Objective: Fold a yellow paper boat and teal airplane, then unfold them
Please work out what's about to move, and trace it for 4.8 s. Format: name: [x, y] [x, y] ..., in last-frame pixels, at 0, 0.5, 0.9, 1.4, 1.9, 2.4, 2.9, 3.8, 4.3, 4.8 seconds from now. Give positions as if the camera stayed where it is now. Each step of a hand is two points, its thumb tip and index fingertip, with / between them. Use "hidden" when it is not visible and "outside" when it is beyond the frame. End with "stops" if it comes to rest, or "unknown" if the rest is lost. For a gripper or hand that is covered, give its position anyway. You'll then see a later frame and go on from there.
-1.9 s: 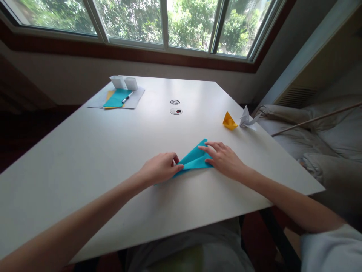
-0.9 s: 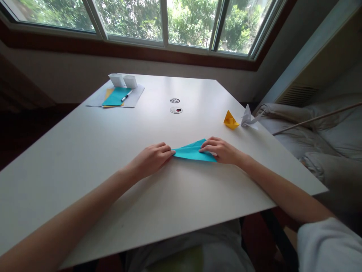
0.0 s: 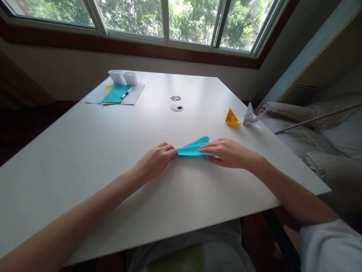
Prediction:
left hand: [173, 156]/[178, 159] [173, 154]/[175, 155] [165, 154]/[170, 156] [167, 157]/[171, 160] [173, 156]/[169, 161] [175, 162]/[180, 160] [176, 165]/[184, 156] [178, 170]/[185, 158] [166, 173]/[173, 161] [170, 161]/[170, 164]
right hand: [208, 158]/[198, 155] [200, 149]/[201, 152] [199, 151]/[200, 148] [198, 151]/[200, 148] [199, 148]/[201, 146] [199, 147]/[202, 145] [200, 145]/[202, 144] [202, 174]/[196, 155] unknown

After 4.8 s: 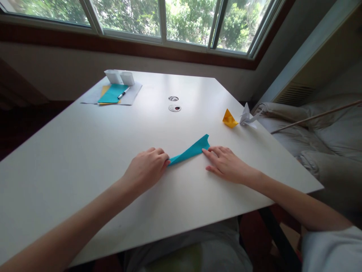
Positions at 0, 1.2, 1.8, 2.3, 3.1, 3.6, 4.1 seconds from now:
teal folding paper: [191, 152] [186, 158] [189, 155] [184, 131] [200, 136] [212, 140] [218, 131]
left hand: [168, 161]/[168, 165] [171, 157]/[171, 159] [148, 156]/[149, 158] [143, 139]/[145, 139] [161, 149]/[161, 147] [160, 143]/[161, 140] [148, 137]/[151, 136]
right hand: [207, 167]/[203, 151] [194, 157]/[195, 157] [202, 153]/[206, 154] [210, 134]/[209, 135] [206, 136]/[208, 134] [206, 136]/[200, 137] [207, 134]/[206, 135]

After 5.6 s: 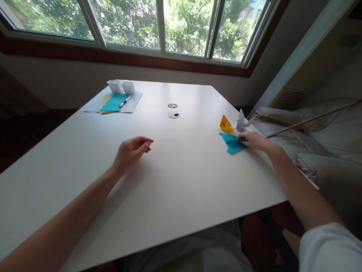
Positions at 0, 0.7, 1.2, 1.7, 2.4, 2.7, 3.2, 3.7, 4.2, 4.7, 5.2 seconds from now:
left hand: [151, 143]/[152, 143] [158, 146]/[159, 147] [168, 157]/[161, 144] unknown
right hand: [242, 142]/[237, 141] [204, 147]/[201, 135] [180, 157]/[185, 142] unknown

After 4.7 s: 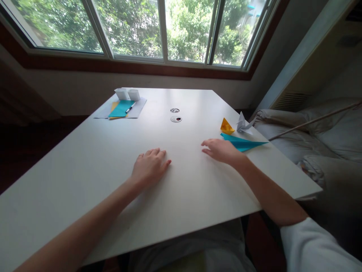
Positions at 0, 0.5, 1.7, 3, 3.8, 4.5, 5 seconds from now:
teal folding paper: [241, 144] [235, 146] [190, 133] [191, 133] [185, 131] [185, 127] [182, 124]
left hand: [170, 159]/[166, 153] [169, 158]/[169, 161] [183, 144]/[179, 144] [169, 139]/[172, 142] [171, 141]/[162, 135] [171, 140]/[166, 136] [160, 136]/[156, 138]
right hand: [204, 150]/[202, 147] [240, 146]/[241, 144] [195, 142]/[193, 142] [192, 146]/[193, 143] [193, 144]/[194, 140] [201, 142]/[204, 130] [201, 144]/[199, 132]

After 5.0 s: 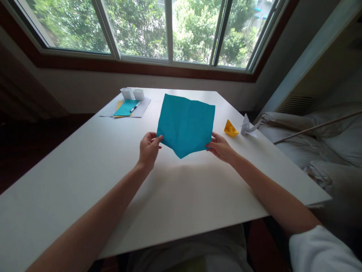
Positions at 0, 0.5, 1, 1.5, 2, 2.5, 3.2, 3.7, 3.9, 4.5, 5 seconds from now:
teal folding paper: [186, 125] [184, 136] [185, 135] [180, 129] [173, 149] [194, 167] [183, 161] [172, 153] [173, 154] [162, 139] [162, 139]
yellow paper boat: [230, 129] [230, 129] [230, 129] [230, 129] [230, 129] [230, 129] [230, 129] [231, 129] [226, 125] [184, 137] [186, 145]
left hand: [164, 136]/[159, 138] [163, 138]/[157, 135] [171, 142]/[168, 145] [166, 139]/[163, 142] [172, 151]/[167, 153] [189, 175]/[186, 149] [161, 175]/[160, 143] [163, 156]/[163, 145] [167, 157]/[167, 146] [187, 146]/[185, 140] [187, 149]/[181, 139]
right hand: [205, 146]/[203, 133] [204, 145]/[203, 141] [206, 136]/[206, 141] [203, 142]/[204, 146] [186, 166]/[192, 174] [192, 163]/[186, 151] [210, 146]/[211, 133] [237, 136]/[234, 135] [233, 132]/[230, 131] [197, 149]/[192, 148] [197, 149]/[194, 146]

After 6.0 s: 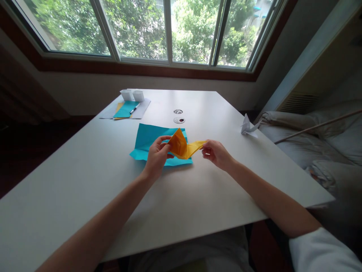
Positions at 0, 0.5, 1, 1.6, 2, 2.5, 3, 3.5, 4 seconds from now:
yellow paper boat: [183, 147] [183, 154] [188, 155] [190, 159] [191, 163] [193, 166] [188, 161] [182, 157] [179, 148]
left hand: [174, 143]/[172, 139] [177, 146]/[177, 143] [186, 152]/[184, 145] [186, 154]/[186, 149] [188, 155]/[188, 153] [191, 159]/[194, 153] [183, 161]/[190, 158] [187, 148]/[188, 149] [179, 143]/[182, 145]
right hand: [202, 145]/[204, 147] [204, 141]/[201, 144] [194, 155]/[188, 151] [196, 161]/[193, 161] [197, 159]/[194, 161] [198, 160]/[195, 161] [200, 145]/[200, 146] [193, 156]/[192, 149] [186, 164]/[188, 153]

